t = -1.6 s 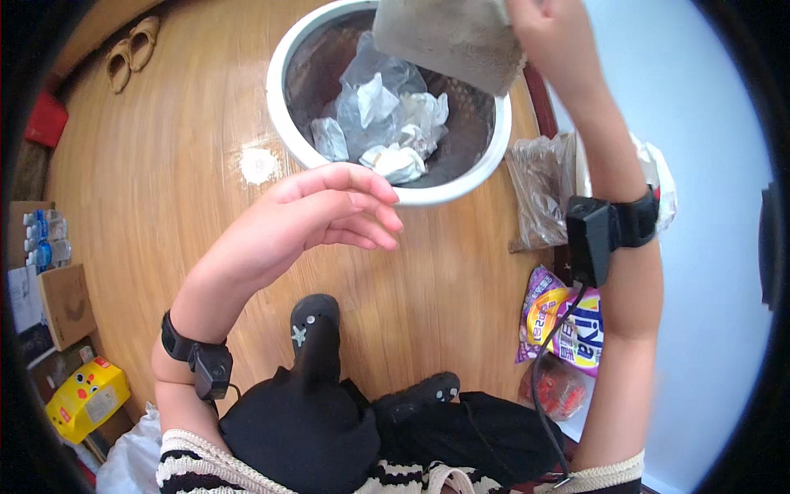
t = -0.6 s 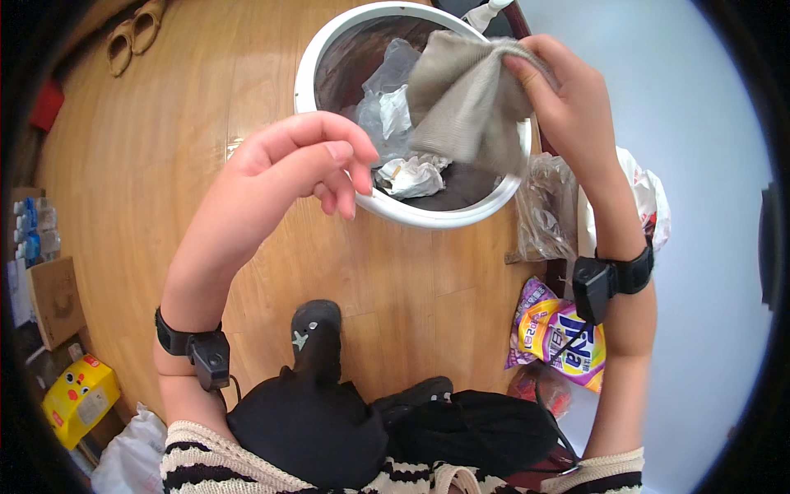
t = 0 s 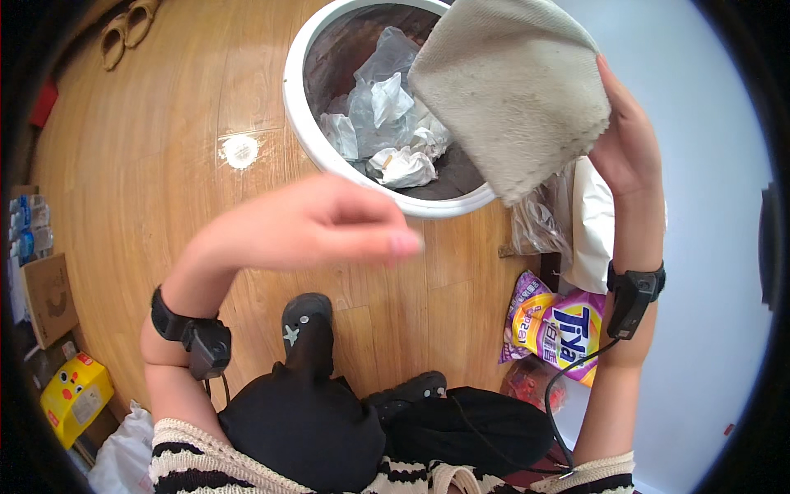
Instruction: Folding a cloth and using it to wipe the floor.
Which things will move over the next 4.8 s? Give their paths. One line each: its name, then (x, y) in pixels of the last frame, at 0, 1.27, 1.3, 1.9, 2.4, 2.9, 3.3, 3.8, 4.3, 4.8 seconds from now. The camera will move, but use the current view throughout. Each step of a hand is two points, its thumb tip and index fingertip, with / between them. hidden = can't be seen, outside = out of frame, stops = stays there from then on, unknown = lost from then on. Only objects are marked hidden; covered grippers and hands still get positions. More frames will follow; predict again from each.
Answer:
light grey cleaning cloth: (512, 93) (608, 277) (608, 293) (524, 448) (490, 414) (484, 412) (480, 404) (450, 345) (486, 423) (450, 413)
left hand: (401, 242)/(399, 248) (420, 298)/(413, 290) (422, 300)/(415, 291) (419, 326)/(416, 321) (426, 342)/(424, 339) (439, 379)/(436, 375) (436, 379)/(435, 373) (437, 391)/(440, 384) (444, 386)/(444, 380) (434, 381)/(436, 374)
right hand: (604, 59)/(564, 47) (649, 283)/(638, 267) (647, 303)/(638, 288) (546, 460)/(541, 457) (482, 419)/(491, 419) (479, 407)/(484, 409) (473, 396)/(477, 395) (436, 349)/(450, 338) (489, 433)/(487, 424) (434, 413)/(450, 414)

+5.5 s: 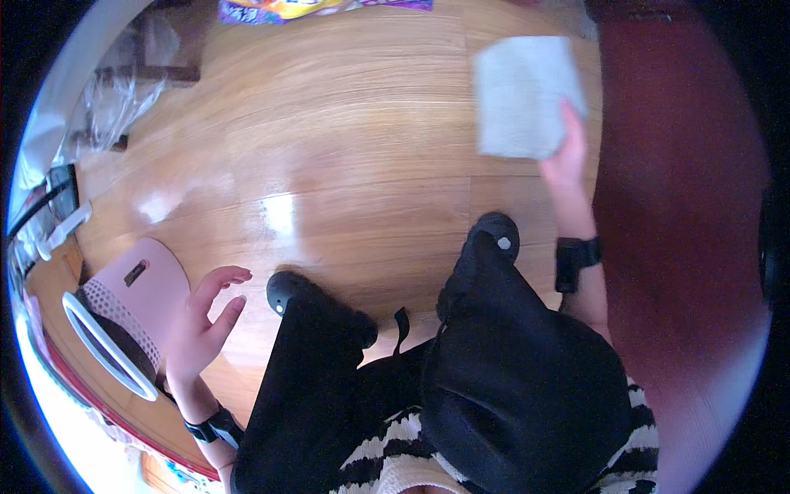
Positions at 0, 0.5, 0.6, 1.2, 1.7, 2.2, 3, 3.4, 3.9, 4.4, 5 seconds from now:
light grey cleaning cloth: (528, 96) (550, 82) (531, 74) (315, 67) (318, 111) (572, 100) (343, 149) (583, 139) (337, 158) (490, 94) (455, 144)
left hand: (245, 296)/(246, 271) (234, 287)/(234, 264) (232, 277)/(233, 253) (215, 263)/(223, 255) (213, 254)/(219, 256) (213, 256)/(218, 252) (214, 256)/(217, 251) (221, 248)/(225, 242) (218, 250)/(223, 245) (214, 261)/(218, 256) (226, 240)/(230, 233)
right hand: (560, 100)/(542, 86) (528, 85)/(544, 70) (504, 85)/(515, 67) (300, 106)/(289, 84) (349, 107)/(339, 99) (567, 102)/(580, 92) (381, 146)/(361, 137) (581, 147)/(577, 139) (312, 206)/(310, 166) (533, 104)/(505, 90) (419, 171)/(435, 133)

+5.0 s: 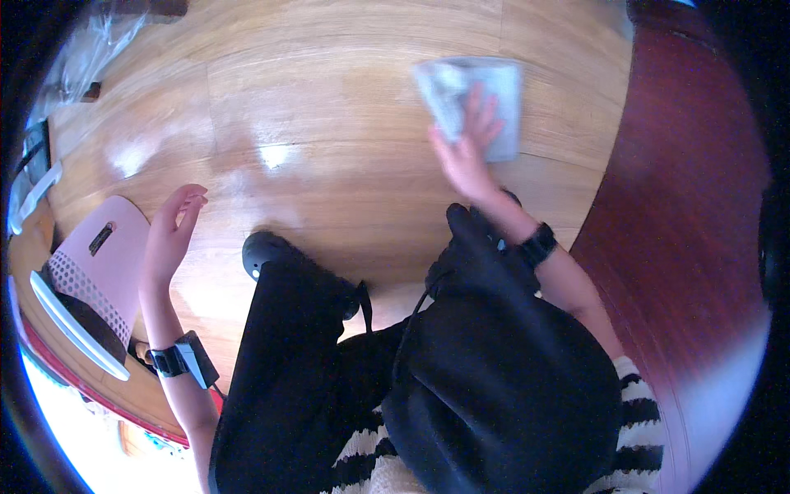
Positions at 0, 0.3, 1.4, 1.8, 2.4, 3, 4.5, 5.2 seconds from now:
light grey cleaning cloth: (473, 105) (266, 129) (584, 125) (547, 194) (545, 190) hidden (486, 268) (498, 255)
left hand: (199, 198)/(204, 189) (200, 225)/(203, 216) (208, 228)/(213, 220) (244, 160)/(250, 150) (345, 183)/(361, 171) (278, 225)/(285, 201) (312, 355)/(328, 338) (386, 418)/(383, 409)
right hand: (429, 128)/(452, 89) (261, 169)/(254, 131) (559, 143)/(584, 118) (522, 214)/(547, 187) (522, 213)/(538, 194) (638, 110)/(640, 85) (474, 287)/(473, 276) (465, 283)/(466, 276)

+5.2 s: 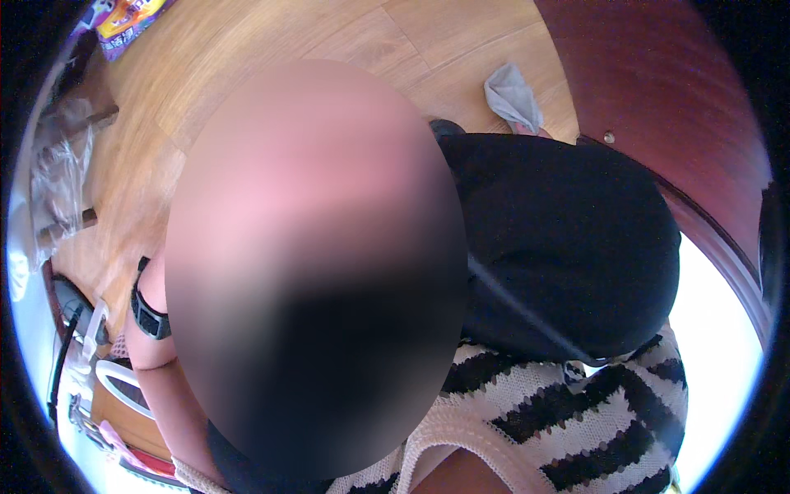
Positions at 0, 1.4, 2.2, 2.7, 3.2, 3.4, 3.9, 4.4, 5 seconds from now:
light grey cleaning cloth: (512, 98) outside (516, 99) (509, 56) (500, 15) (530, 71) (525, 119) (510, 111) (490, 101)
left hand: (426, 212)/(411, 201) (293, 199)/(299, 171) (304, 196)/(310, 171) (276, 228)/(280, 202) (281, 229)/(285, 199) (290, 219)/(300, 191) (311, 166)/(334, 142) (309, 182)/(335, 164) (334, 157)/(362, 147)
right hand: (505, 141)/(505, 141) outside (536, 110)/(527, 102) outside (501, 35)/(496, 9) (521, 95)/(524, 69) (495, 120)/(532, 111) unknown

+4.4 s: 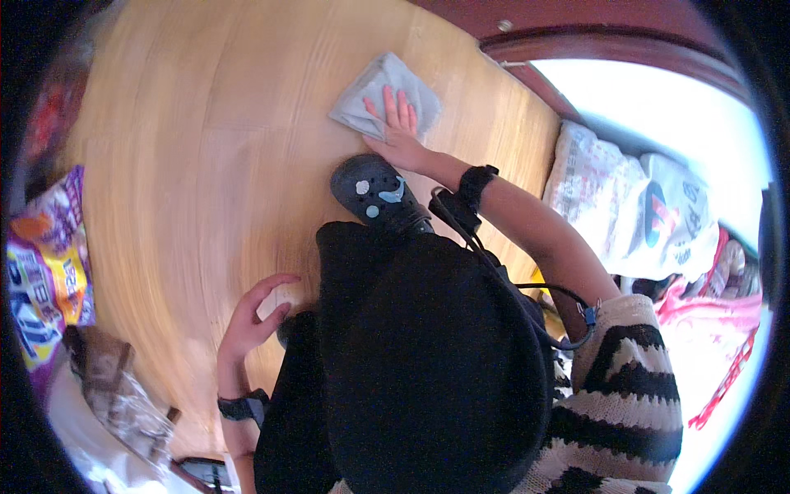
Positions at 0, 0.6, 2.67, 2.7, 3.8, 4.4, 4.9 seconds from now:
light grey cleaning cloth: (396, 89) (370, 98) (495, 117) (488, 117) (520, 129) (334, 126) (470, 124)
left hand: (284, 306)/(290, 278) (283, 280)/(295, 254) (300, 276)/(309, 254) (303, 274)/(311, 252) unknown

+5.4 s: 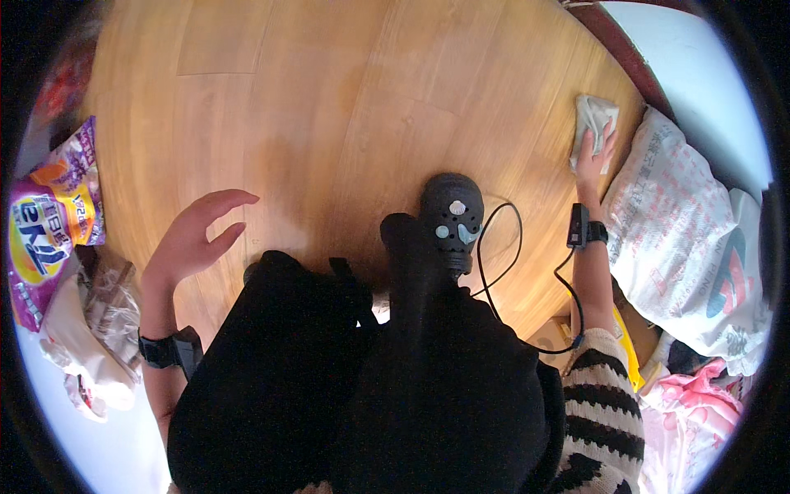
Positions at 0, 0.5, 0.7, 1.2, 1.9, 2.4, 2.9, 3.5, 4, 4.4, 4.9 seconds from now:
light grey cleaning cloth: (594, 128) (509, 103) (396, 95) (218, 218) (495, 72) (431, 17) (200, 199) (522, 63) (592, 143) (537, 117) (375, 94)
left hand: (238, 227)/(252, 198) (229, 218)/(243, 188) (207, 224)/(217, 193) (183, 277)/(181, 248) (156, 195)/(162, 176) (157, 231)/(160, 211) (158, 310)/(156, 294) (164, 232)/(168, 209) (216, 179)/(234, 162) (218, 189)/(235, 172) (230, 188)/(248, 168)
right hand: (587, 128)/(609, 117) (484, 114)/(526, 84) (357, 132)/(373, 81) (216, 231)/(224, 210) (537, 69)/(503, 57) (416, 20)/outside (205, 225)/(185, 188) (575, 76)/(547, 54) (579, 148)/(608, 135) (508, 120)/(558, 107) (391, 103)/(363, 96)

